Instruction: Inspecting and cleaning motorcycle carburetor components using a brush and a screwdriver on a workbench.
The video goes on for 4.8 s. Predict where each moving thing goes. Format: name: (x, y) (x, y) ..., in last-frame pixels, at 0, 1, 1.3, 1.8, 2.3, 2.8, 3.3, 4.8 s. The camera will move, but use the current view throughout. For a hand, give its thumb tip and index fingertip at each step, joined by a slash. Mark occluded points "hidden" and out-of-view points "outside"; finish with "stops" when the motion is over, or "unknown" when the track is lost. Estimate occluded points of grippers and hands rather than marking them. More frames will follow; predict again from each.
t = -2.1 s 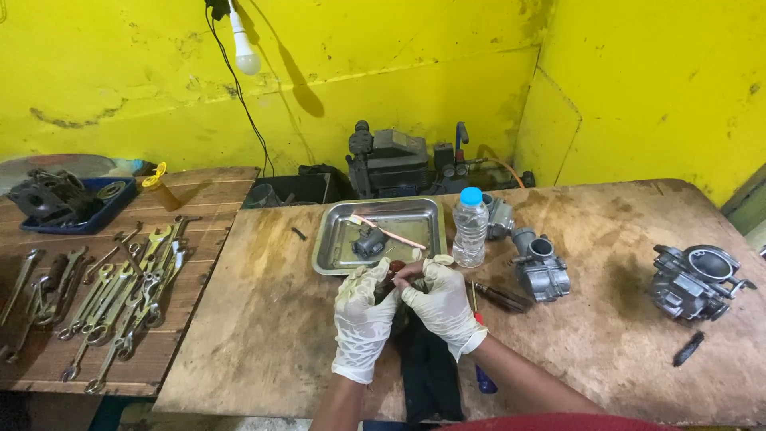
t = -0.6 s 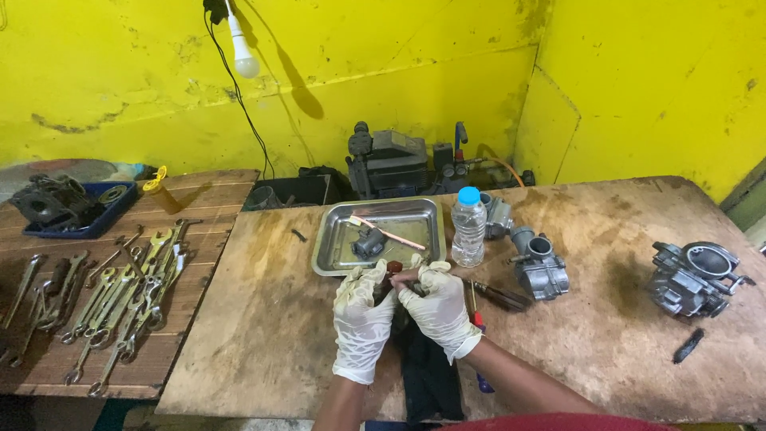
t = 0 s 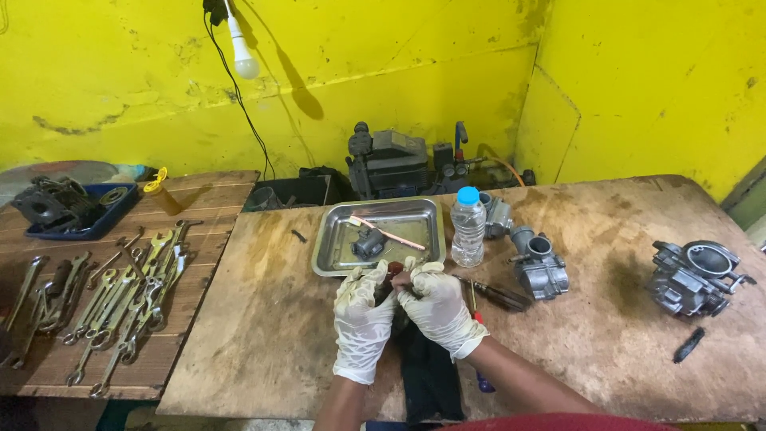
reddish-brown carburetor float: (391, 275) (391, 275) (391, 276) (390, 275) (390, 275) (390, 276) (389, 275) (413, 176)
left hand: (397, 283)/(383, 268) (396, 285)/(385, 268) (396, 282)/(387, 273) (395, 281)/(386, 276) (394, 282)/(389, 272) (396, 284)/(387, 274) (394, 283)/(382, 266) (435, 188)/(406, 158)
right hand: (402, 287)/(394, 283) (401, 285)/(396, 284) (395, 281)/(397, 277) (393, 281)/(397, 280) (395, 282)/(395, 279) (392, 284)/(392, 283) (393, 285)/(396, 283) (421, 194)/(423, 191)

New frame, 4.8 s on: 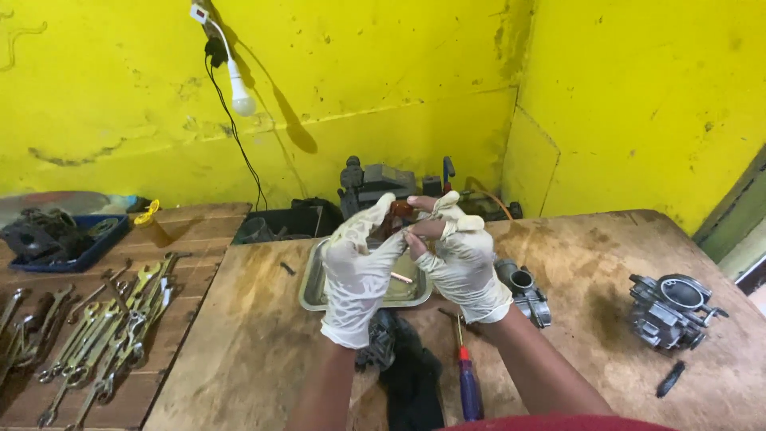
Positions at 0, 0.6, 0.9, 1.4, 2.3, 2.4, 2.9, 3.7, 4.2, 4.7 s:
reddish-brown carburetor float: (396, 214) (422, 200) (418, 203) (420, 206) (420, 209) (421, 209) (423, 216) (423, 215) (434, 210) (430, 211)
left hand: (417, 226)/(390, 197) (438, 210)/(417, 181) (433, 214)/(413, 190) (434, 213)/(419, 194) (436, 219)/(421, 198) (438, 219)/(420, 195) (431, 231)/(416, 199) (432, 234)/(420, 194) (443, 219)/(421, 185) (433, 231)/(415, 201)
right hand: (404, 232)/(405, 229) (432, 213)/(432, 212) (428, 213)/(428, 212) (425, 213)/(425, 212) (429, 218)/(427, 213) (433, 215)/(429, 206) (432, 222)/(424, 206) (428, 235)/(432, 219) (431, 218)/(435, 188) (425, 224)/(426, 193)

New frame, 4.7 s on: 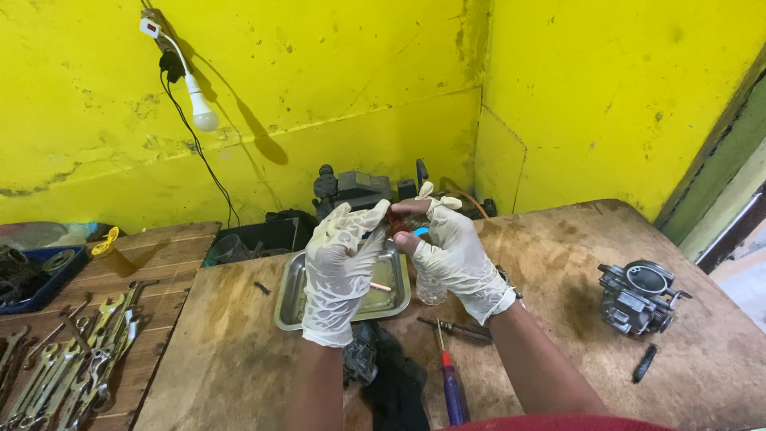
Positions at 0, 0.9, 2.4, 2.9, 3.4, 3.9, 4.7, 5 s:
reddish-brown carburetor float: (396, 221) (394, 223) (394, 225) (396, 223) (388, 289) (374, 345) (372, 347) (372, 351)
left hand: (402, 241)/(381, 212) (390, 229)/(375, 205) (394, 232)/(362, 211) (388, 229)/(361, 205) (315, 221)/(303, 213) (279, 227)/(273, 217) stops
right hand: (392, 235)/(391, 204) (389, 234)/(391, 201) (387, 240)/(387, 215) (394, 238)/(393, 216) (383, 303)/(379, 277) (365, 356)/(364, 341) (364, 359)/(389, 359) (363, 372)/(365, 337)

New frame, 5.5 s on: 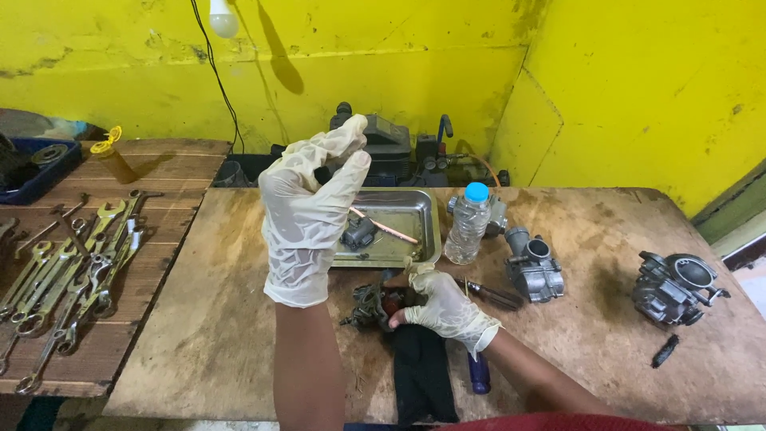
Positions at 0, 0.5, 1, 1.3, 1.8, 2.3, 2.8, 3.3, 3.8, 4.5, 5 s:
reddish-brown carburetor float: (393, 305) (393, 303) (393, 305) (395, 305) (391, 304) (374, 299) (364, 299) (339, 308) (321, 306) (318, 298) (308, 303)
grey carburetor body with open float chamber: (372, 306) (372, 306) (372, 306) (372, 306) (372, 306) (355, 309) (351, 306) (338, 311) (328, 310) (328, 303) (319, 310)
left hand: (380, 155)/(361, 133) (391, 157)/(373, 135) (404, 167)/(386, 145) (402, 190)/(389, 165) (374, 260)/(363, 246) (379, 285)/(362, 262) (377, 299)/(373, 276) (330, 311)/(340, 282) (304, 315)/(305, 265) (290, 302)/(294, 262) (329, 313)/(319, 271)
right hand: (381, 324)/(377, 282) (385, 323)/(385, 286) (389, 323)/(387, 286) (378, 318)/(392, 306) (374, 327)/(389, 296) (370, 321)/(381, 300) (351, 320)/(363, 292) (346, 339)/(361, 324) (329, 341)/(332, 300) (320, 342)/(329, 294) (319, 335)/(334, 307)

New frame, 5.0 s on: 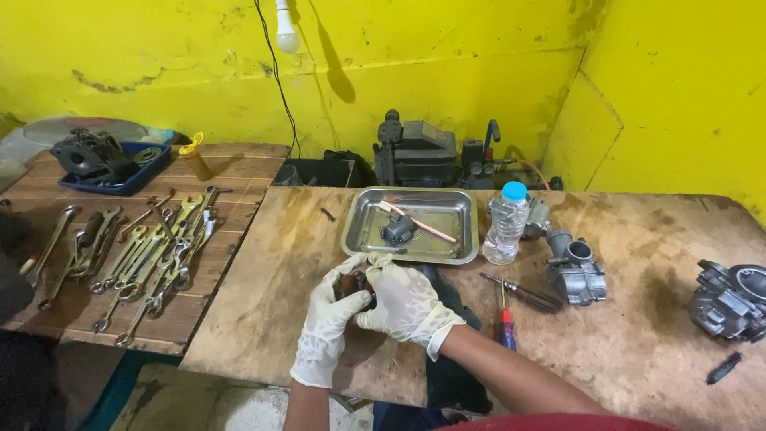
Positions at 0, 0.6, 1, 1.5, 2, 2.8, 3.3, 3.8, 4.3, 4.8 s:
reddish-brown carburetor float: (351, 285) (353, 288) (354, 289) (361, 293) (362, 296) (360, 294) (363, 294) stops
left hand: (369, 294)/(362, 258) (370, 298)/(365, 266) (373, 301)/(365, 271) (363, 291)/(366, 269) (362, 294)/(364, 271) stops
right hand: (359, 315)/(374, 291) (354, 327)/(368, 298) (359, 324)/(358, 289) (357, 325)/(386, 305) (375, 296)/(418, 313) (426, 235)/(426, 227) (387, 278)/(381, 279) (379, 283)/(371, 285) (375, 284)/(371, 285) (381, 281)/(374, 282)

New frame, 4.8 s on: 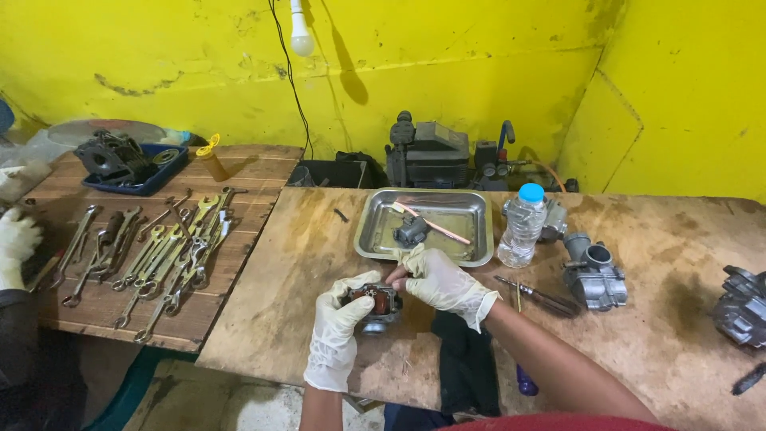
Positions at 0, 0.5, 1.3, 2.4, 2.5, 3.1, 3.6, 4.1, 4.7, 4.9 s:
reddish-brown carburetor float: (378, 300) (379, 301) (379, 305) (381, 308) (380, 308) (381, 317) stops
left hand: (374, 297)/(375, 277) (375, 296)/(377, 273) (369, 283)/(377, 282) (377, 283)/(381, 283) (377, 284)/(382, 282) (378, 288)/(378, 293) stops
right hand: (394, 284)/(387, 284) (397, 286)/(390, 289) (393, 287)/(388, 290) (395, 292)/(393, 296) (395, 292)/(392, 296) (394, 302)/(395, 311) (386, 336)/(388, 303) (386, 335)/(391, 304) (388, 332)/(395, 300) (401, 297)/(393, 296)

